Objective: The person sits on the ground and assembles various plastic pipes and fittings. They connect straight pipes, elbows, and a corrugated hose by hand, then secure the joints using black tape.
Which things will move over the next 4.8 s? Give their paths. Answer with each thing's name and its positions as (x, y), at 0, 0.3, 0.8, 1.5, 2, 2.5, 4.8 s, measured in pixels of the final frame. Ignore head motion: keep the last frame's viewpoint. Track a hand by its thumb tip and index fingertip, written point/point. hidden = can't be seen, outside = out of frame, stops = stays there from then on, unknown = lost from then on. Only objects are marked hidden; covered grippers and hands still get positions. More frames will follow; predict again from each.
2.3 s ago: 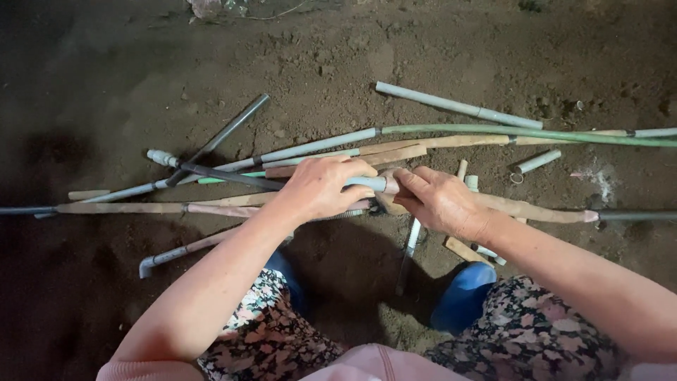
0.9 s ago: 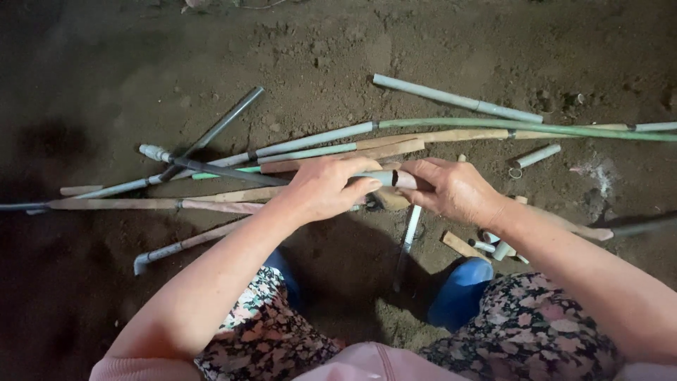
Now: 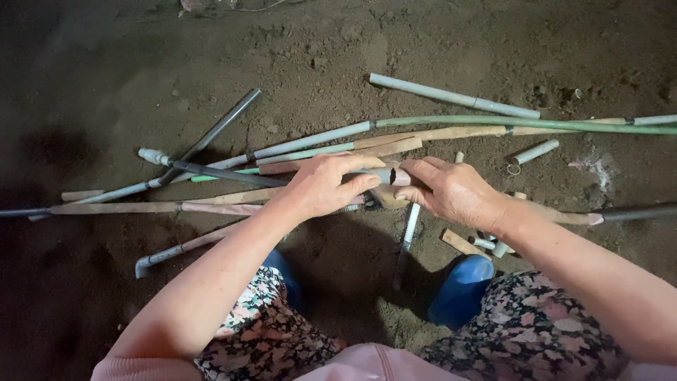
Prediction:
long tan flat hose with pink ends: (527, 206) (518, 206) (507, 200) (497, 202) (553, 212) (496, 201) (600, 200)
short gray connector pipe: (373, 176) (374, 177) (376, 183) (379, 197) (371, 172) (379, 193) (384, 190)
left hand: (375, 179)/(380, 162) (380, 181)/(384, 166) (384, 189)/(385, 172) (387, 203)/(386, 188) (367, 189)/(364, 166) (373, 186)/(361, 197) (404, 198)/(402, 183)
right hand: (401, 194)/(401, 167) (396, 197)/(403, 169) (397, 198)/(400, 175) (401, 211)/(401, 186) (396, 201)/(402, 183) (402, 209)/(412, 196) outside

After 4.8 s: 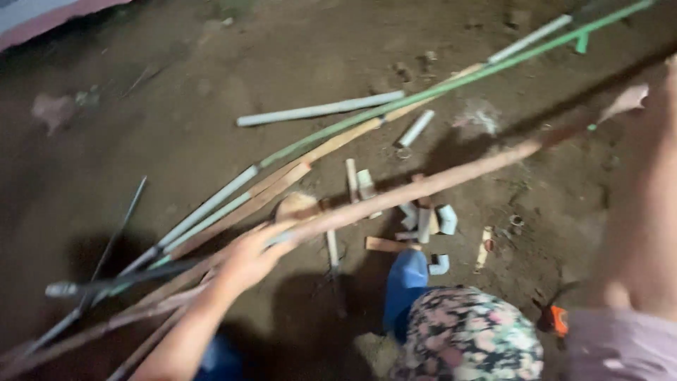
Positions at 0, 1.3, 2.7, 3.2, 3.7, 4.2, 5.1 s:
long tan flat hose with pink ends: (465, 173) (481, 185) (443, 193) stops
short gray connector pipe: (279, 239) (372, 230) (315, 244) stops
pink and tan joined hose: (132, 314) (124, 326) (72, 334) (76, 340) (111, 324) stops
left hand: (282, 253)/(280, 234) (240, 271)/(235, 269) (165, 278)/(177, 271) (139, 313)/(137, 303) (131, 292)/(131, 280) (185, 246)/(186, 234) (240, 259)/(244, 246)
right hand: (669, 54)/(651, 72) (367, 245)/(361, 224) (260, 239)/(258, 215) (334, 219)/(339, 193) (405, 228)/(393, 181) (372, 316)/(362, 273) (345, 362)/(354, 338)

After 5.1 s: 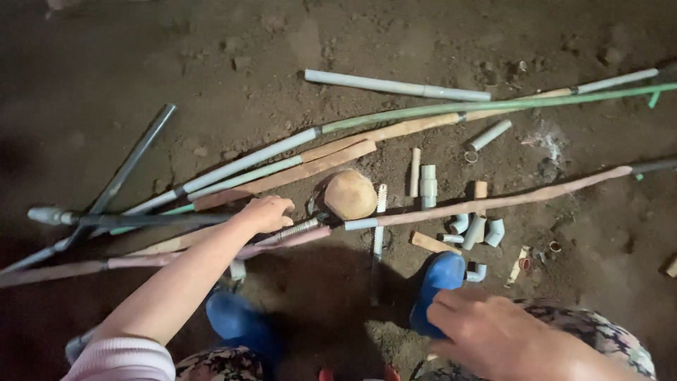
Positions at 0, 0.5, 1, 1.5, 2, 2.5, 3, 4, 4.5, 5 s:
short gray connector pipe: (361, 224) (361, 224) (361, 224) (361, 224) (361, 224) (366, 221) (363, 219) (357, 217) (361, 208) (375, 204)
long gray PVC pipe: (398, 88) (398, 88) (394, 80) (356, 111) (226, 252) (222, 257) (222, 271) (211, 271) (222, 274) (236, 257)
left hand: (291, 221)/(292, 208) (319, 172)/(320, 162) (371, 84)/(375, 76) (316, 134)/(311, 116) (215, 263)/(208, 246) (216, 267)/(208, 247) (207, 278)/(202, 256) (277, 254)/(280, 228) (278, 257)/(279, 232) (296, 244)/(297, 217)
right hand: (434, 354)/(449, 332) (459, 325)/(446, 300) unknown

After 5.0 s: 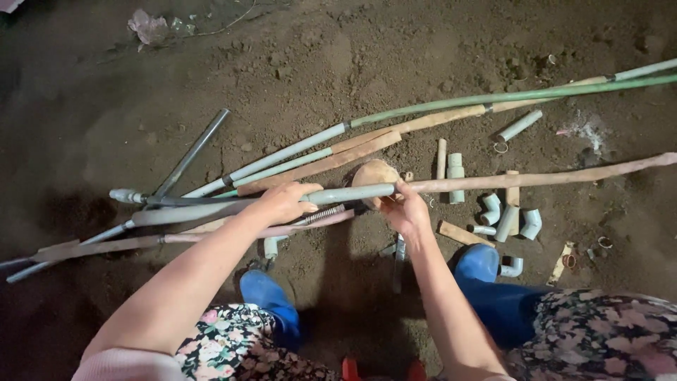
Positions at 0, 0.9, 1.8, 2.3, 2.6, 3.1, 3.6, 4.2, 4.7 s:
long tan flat hose with pink ends: (540, 180) (540, 177) (537, 178) (563, 166) (562, 169) (591, 174) (594, 165) (548, 174) (541, 174)
long gray PVC pipe: (262, 204) (264, 204) (272, 219) (302, 212) (305, 209) (335, 211) (358, 194) (387, 203) (426, 192)
left hand: (317, 206)/(319, 186) (330, 207)/(332, 184) (316, 226)/(317, 200) (343, 220)/(344, 198) (343, 222)/(346, 200) (376, 219)/(378, 198) (400, 197)/(399, 177) (263, 231)/(262, 223) (234, 262)/(233, 253)
right hand: (400, 181)/(395, 188) (416, 176)/(402, 187) (445, 183)/(451, 184) (467, 175)/(476, 174) (466, 179)/(474, 180) (495, 176)/(501, 180) (411, 169)/(404, 183) (420, 179)/(415, 187) (457, 173)/(453, 189)

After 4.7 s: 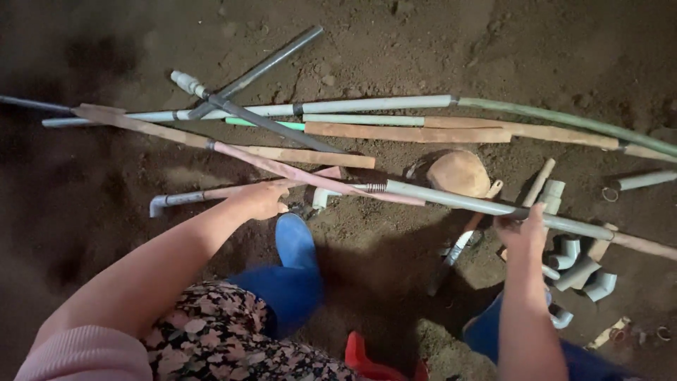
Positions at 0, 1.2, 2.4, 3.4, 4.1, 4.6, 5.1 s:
pink and tan joined hose: (243, 156) (218, 161) (220, 150) stops
pale green straight pipe: (363, 120) (363, 120) (363, 120) (364, 117) (366, 114) (356, 111) (327, 102)
tan flat hose joined to pipe: (529, 130) (529, 130) (529, 130) (529, 130) (529, 130) (526, 128) (514, 125)
left hand: (288, 207)/(287, 195) (300, 222)/(303, 205) (304, 222)/(306, 205) (353, 124)/(352, 120) (359, 124)/(354, 104) (355, 121)/(351, 107) (318, 106)/(312, 99)
right hand: (544, 204)/(524, 216) (378, 211)/(387, 205) (397, 216)/(415, 220) (395, 213)/(393, 217) (448, 137)/(461, 112) (454, 137)/(451, 120) (449, 131)/(444, 116)

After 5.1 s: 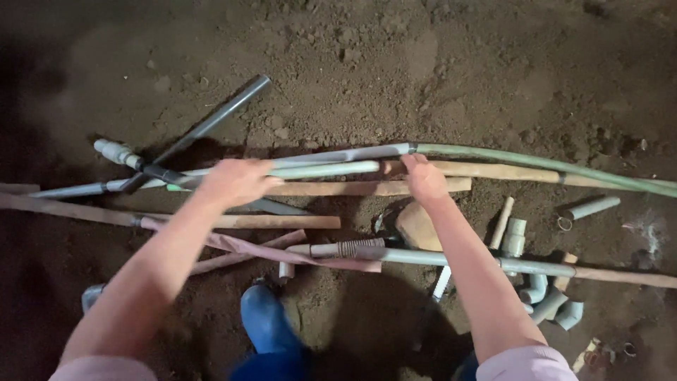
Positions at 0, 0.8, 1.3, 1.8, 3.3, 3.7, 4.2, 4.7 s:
long tan flat hose with pink ends: (635, 278) (641, 297) (657, 307) (661, 307) outside outside outside outside
long gray PVC pipe: (460, 260) (466, 264) (481, 266) (483, 262) (477, 255) (455, 251) (457, 246) (448, 246)
pale green straight pipe: (286, 173) (236, 233) (245, 272) (267, 278) (316, 258) (278, 243) (306, 163) (307, 143)
tan flat hose joined to pipe: (474, 169) (496, 180) stops
left hand: (276, 179)/(268, 168) (225, 241)/(225, 223) (237, 282)/(236, 257) (253, 285)/(255, 262) (334, 275)/(333, 251) (248, 248)/(251, 225) (282, 200)/(278, 167) (310, 268)/(308, 241)
right hand: (413, 176)/(406, 161) (406, 250)/(396, 260) (420, 252)/(414, 257) (425, 254)/(420, 259) (423, 249)/(416, 254) (408, 246)/(404, 251) (423, 255)/(422, 262) (545, 301)/(549, 305)

